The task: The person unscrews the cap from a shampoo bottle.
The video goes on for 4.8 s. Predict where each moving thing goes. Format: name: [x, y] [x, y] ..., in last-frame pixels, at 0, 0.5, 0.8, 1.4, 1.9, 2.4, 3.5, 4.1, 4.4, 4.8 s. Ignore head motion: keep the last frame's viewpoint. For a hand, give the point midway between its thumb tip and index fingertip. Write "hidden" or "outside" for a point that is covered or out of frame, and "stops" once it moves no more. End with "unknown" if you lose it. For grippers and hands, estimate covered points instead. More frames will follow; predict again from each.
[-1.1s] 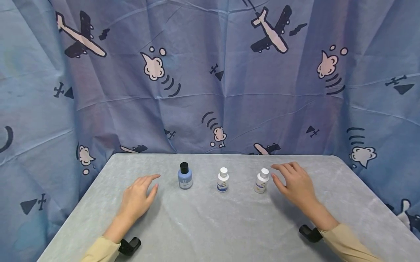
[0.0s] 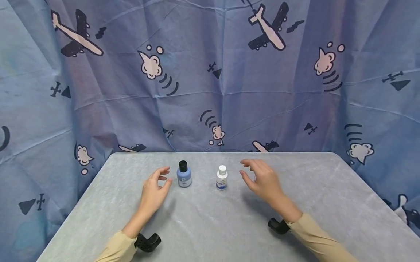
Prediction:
left hand: [178, 172] [183, 171] [184, 169] [186, 169] [188, 171] [189, 170] [192, 173] stops
right hand: [248, 167] [235, 165] [226, 165] [214, 163] [207, 161] [202, 160] [196, 162] stops

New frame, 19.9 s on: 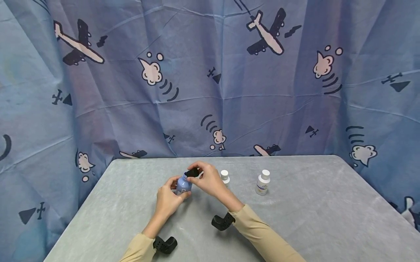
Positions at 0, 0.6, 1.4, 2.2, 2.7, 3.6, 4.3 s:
black bottle cap: [193, 173] [195, 175] [195, 180] [198, 188] stops
left hand: [193, 183] [192, 182] [191, 182] [190, 183] [190, 182] [188, 182] [191, 193]
right hand: [195, 174] [199, 174] [200, 179] [202, 188] [202, 189] [203, 187] [212, 186]

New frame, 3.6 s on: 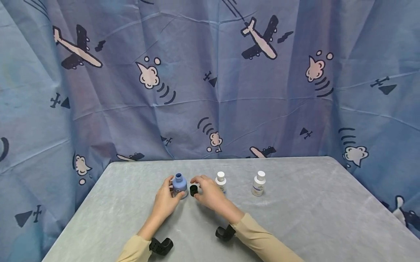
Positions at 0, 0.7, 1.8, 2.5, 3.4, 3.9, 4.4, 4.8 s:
left hand: [185, 183] [188, 194] [217, 187] [227, 182] [228, 184] stops
right hand: [200, 188] [208, 187] [231, 180] [233, 177] [229, 174] stops

